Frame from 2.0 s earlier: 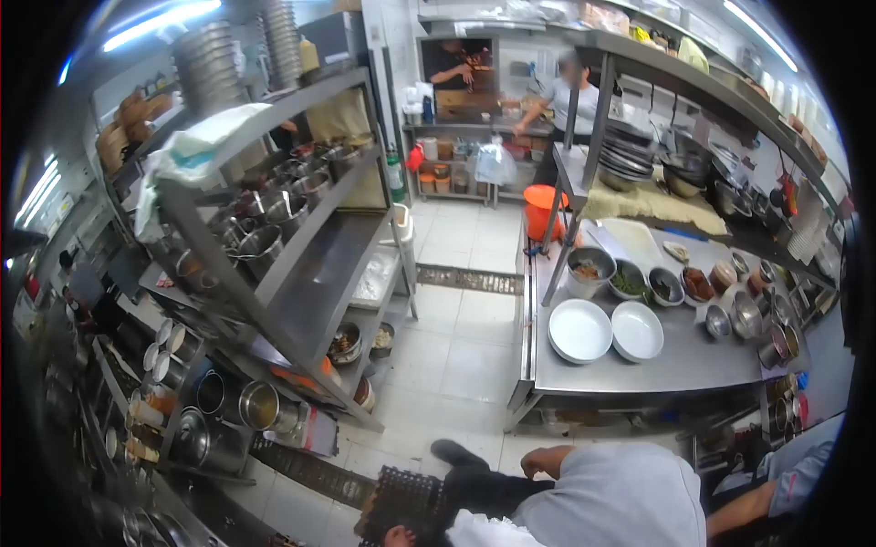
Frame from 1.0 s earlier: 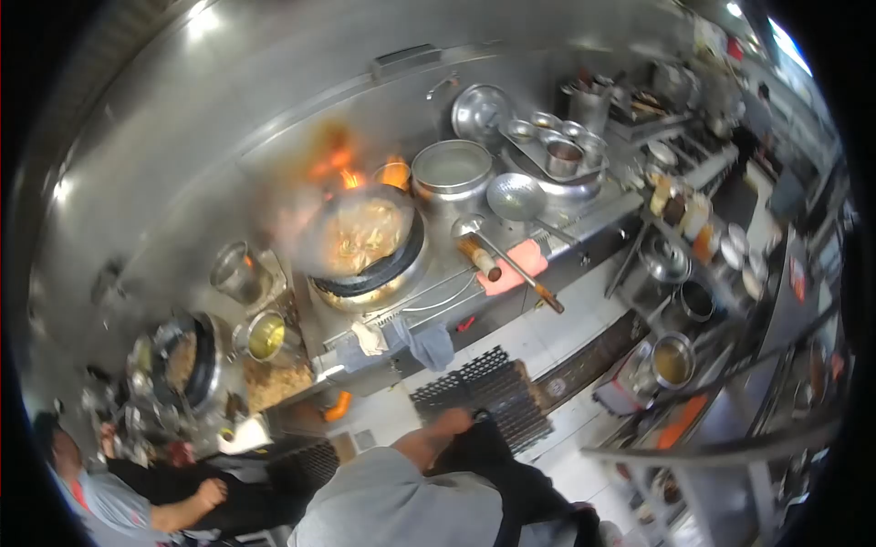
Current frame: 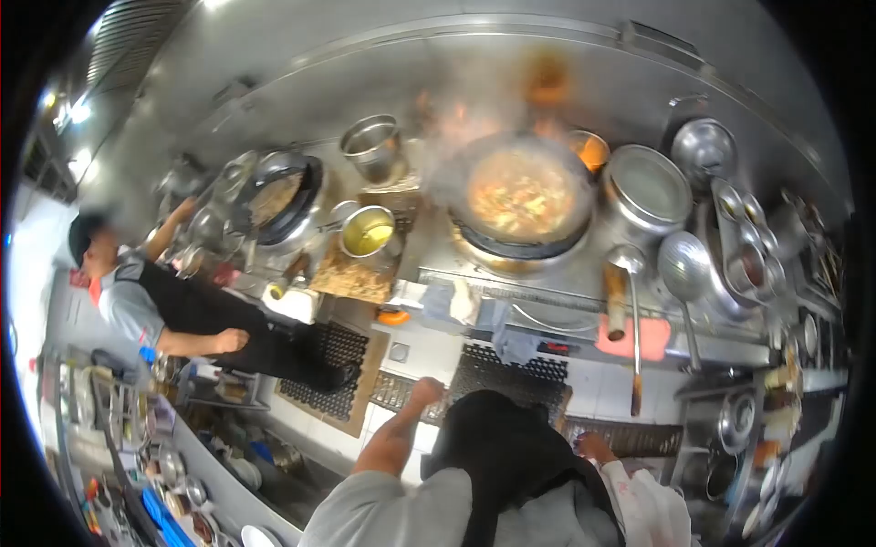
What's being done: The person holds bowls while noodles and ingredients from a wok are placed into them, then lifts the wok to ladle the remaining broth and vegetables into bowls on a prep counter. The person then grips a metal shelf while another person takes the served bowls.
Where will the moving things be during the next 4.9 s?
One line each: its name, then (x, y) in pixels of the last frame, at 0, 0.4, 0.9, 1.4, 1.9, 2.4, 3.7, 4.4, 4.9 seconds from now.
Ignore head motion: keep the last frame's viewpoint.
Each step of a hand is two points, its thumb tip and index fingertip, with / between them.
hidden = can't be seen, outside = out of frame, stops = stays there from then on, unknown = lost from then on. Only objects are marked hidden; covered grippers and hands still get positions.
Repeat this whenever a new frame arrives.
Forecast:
metal tongs: (330, 226) (330, 226) (310, 211) (340, 243) (480, 274) (329, 222) hidden hidden hidden
long metal ladle with wooden grip: (635, 321) (635, 321) (635, 321) (635, 321) (635, 321) (635, 321) (635, 321) (635, 321) (640, 285)
left hand: (441, 385)/(438, 387) (338, 254)/(326, 250) (316, 210)/(311, 210) (343, 270)/(349, 268) (471, 319)/(476, 318) (333, 243)/(330, 245) (460, 335)/(458, 334) (471, 346)/(474, 343) (499, 360)/(496, 356)
right hand: (576, 449)/(575, 443) (581, 431)/(582, 427) (546, 413)/(547, 407) (467, 339)/(468, 326) (467, 311)/(470, 303) (464, 343)/(466, 333) (454, 358)/(462, 347) (537, 329)/(543, 324) (623, 366)/(622, 379)

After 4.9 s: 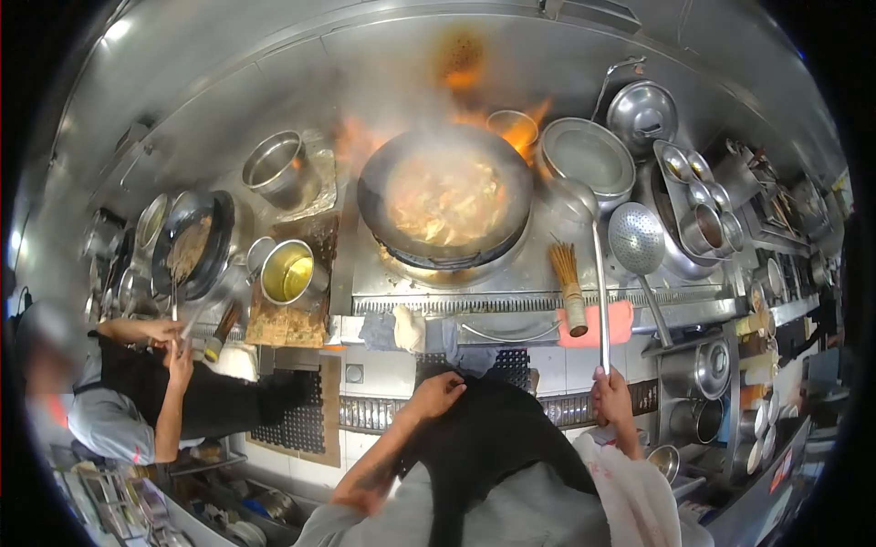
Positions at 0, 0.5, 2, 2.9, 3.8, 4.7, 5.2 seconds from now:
long metal ladle with wooden grip: (601, 273) (487, 236) hidden hidden hidden hidden hidden
left hand: (464, 387)/(459, 382) (516, 415)/(510, 408) (443, 522)/(441, 522) outside outside outside outside
right hand: (598, 369)/(599, 380) (541, 309)/(543, 284) (521, 374)/(514, 354) outside outside outside outside

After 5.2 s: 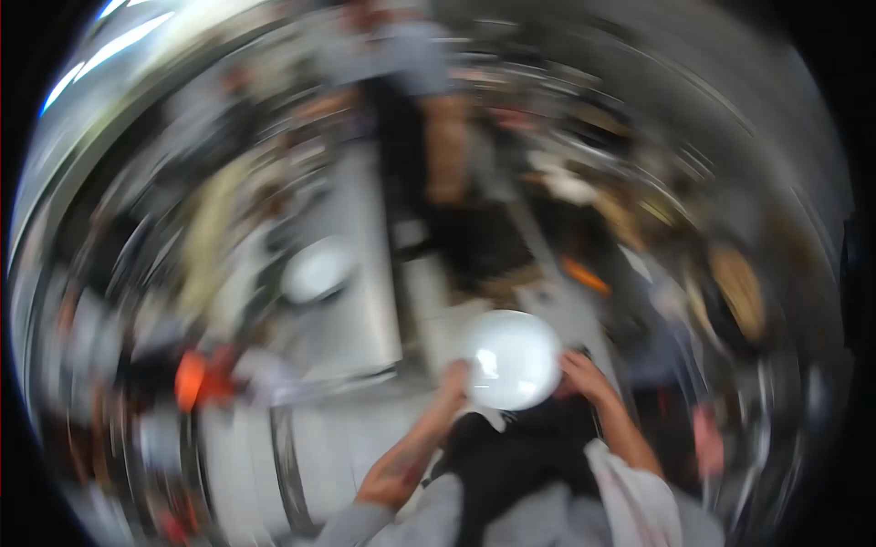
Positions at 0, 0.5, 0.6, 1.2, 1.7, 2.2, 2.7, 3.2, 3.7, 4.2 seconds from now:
white bowl: (511, 360) (600, 343) (619, 335) (655, 218) (566, 181) (551, 212) (582, 207) (590, 209) (632, 232) (625, 237)
metal tongs: hidden hidden hidden hidden hidden hidden hidden (689, 181) (769, 273) (752, 282)
left hand: (473, 370)/(474, 369) (596, 334)/(593, 331) (617, 324)/(613, 321) (652, 213)/(642, 211) (570, 175)/(558, 179) (556, 202)/(546, 205) (583, 197)/(574, 200) (592, 199)/(583, 203) (632, 224)/(624, 224) (629, 227)/(620, 227)
right hand: (557, 359)/(551, 361) (727, 392)/(731, 392) (734, 408)/(737, 410) (775, 328)/(776, 330) (664, 147)/(664, 147) (643, 178)/(642, 178) (652, 164)/(651, 166) (699, 194)/(697, 195) (775, 286)/(776, 287) (754, 294)/(754, 297)

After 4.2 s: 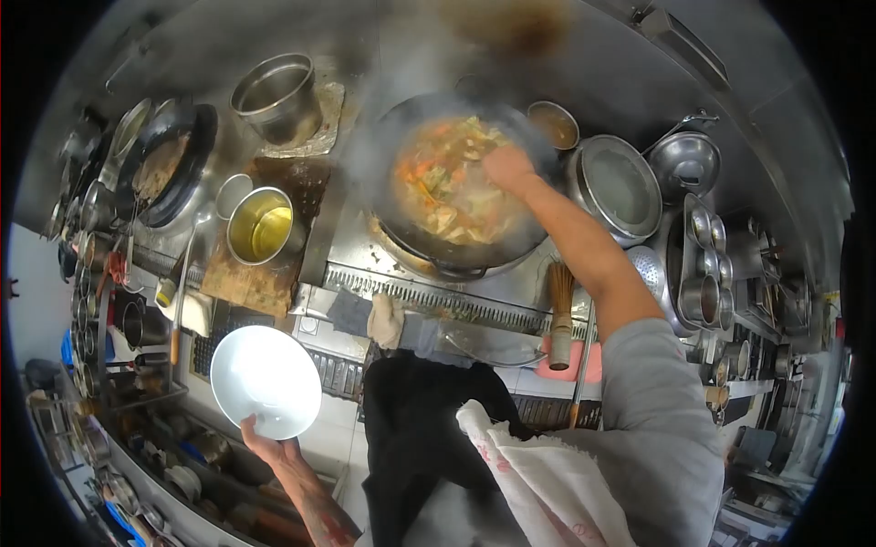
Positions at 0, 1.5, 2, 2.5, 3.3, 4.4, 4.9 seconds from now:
white bowl: (266, 382) hidden hidden (494, 167) (514, 61) (352, 252) (420, 198)
metal tongs: (476, 153) hidden hidden (668, 4) (592, 204) (528, 131) (564, 91)

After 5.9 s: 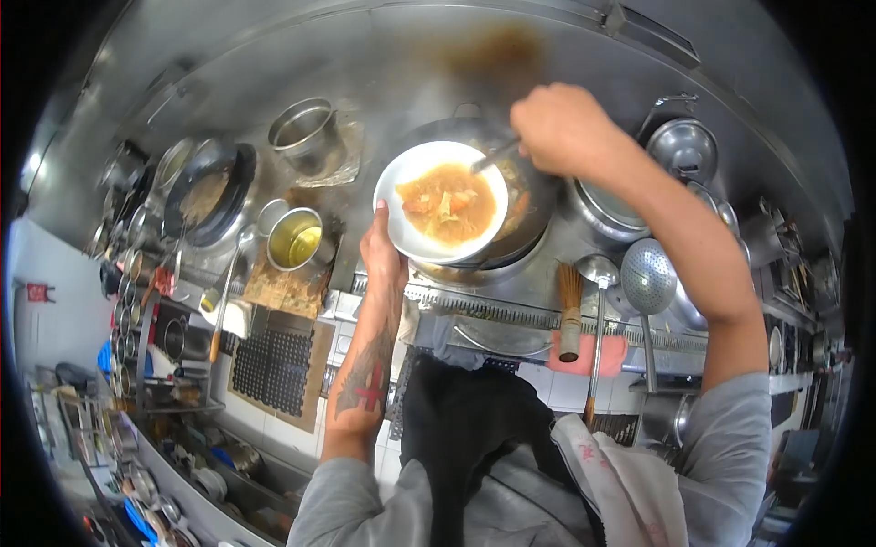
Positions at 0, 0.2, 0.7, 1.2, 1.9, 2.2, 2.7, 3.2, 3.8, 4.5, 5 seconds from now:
white bowl: (441, 201) (416, 244) (290, 415) outside outside outside hidden hidden hidden hidden hidden
white bowl: hidden outside outside outside outside (213, 509) (319, 385) (314, 332) (318, 283) (381, 222) (442, 169)
metal tongs: (497, 155) (463, 193) (305, 386) (245, 525) (208, 530) (194, 476) (388, 264) (495, 179) (471, 159) (473, 116) (475, 59)
left hand: (379, 204)/(401, 206) (354, 254)/(377, 250) (265, 448)/(277, 431) outside outside outside/(263, 541) (300, 416)/(306, 397) (289, 355)/(296, 341) (282, 296)/(296, 290) unknown
right hand: (530, 148)/(536, 140) (503, 181)/(507, 167) (327, 405)/(329, 387) (267, 534)/(270, 530) (228, 538)/(235, 536) (222, 494)/(229, 490) (420, 288)/(424, 268) (511, 185)/(510, 180) (474, 164)/(473, 170) unknown

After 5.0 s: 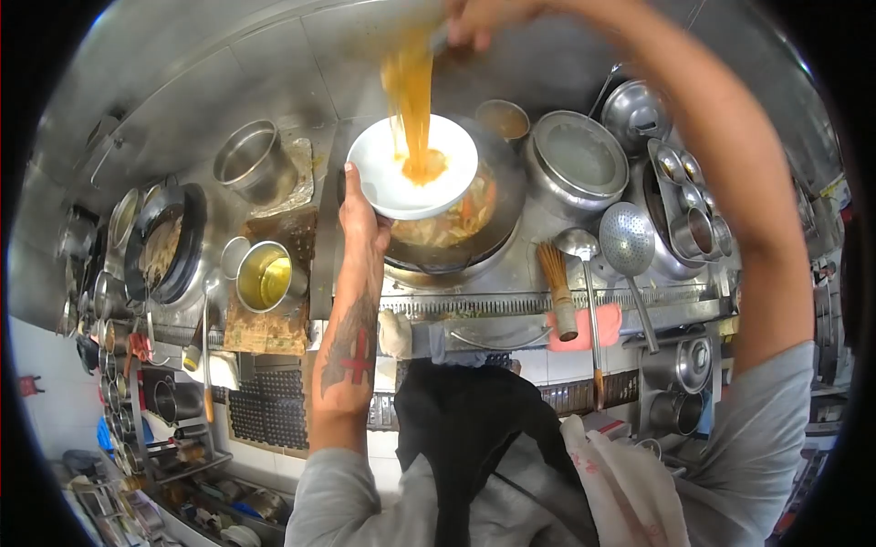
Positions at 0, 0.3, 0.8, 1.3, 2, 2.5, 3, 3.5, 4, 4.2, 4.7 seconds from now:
white bowl: (412, 165) (420, 193) (325, 223) (295, 233) hidden hidden (346, 215) (318, 220) (356, 197) (364, 195) (389, 187)
metal tongs: (438, 38) (420, 163) (504, 152) (439, 169) hidden hidden (474, 163) (436, 195) (424, 189) (417, 185) (393, 173)
left hand: (350, 167)/(372, 167) (362, 192)/(383, 193) (276, 249)/(292, 241) (254, 263)/(273, 255) unknown
right hand: (458, 74)/(459, 67) (429, 128)/(430, 128) (515, 162)/(510, 154) (448, 169)/(451, 168) unknown

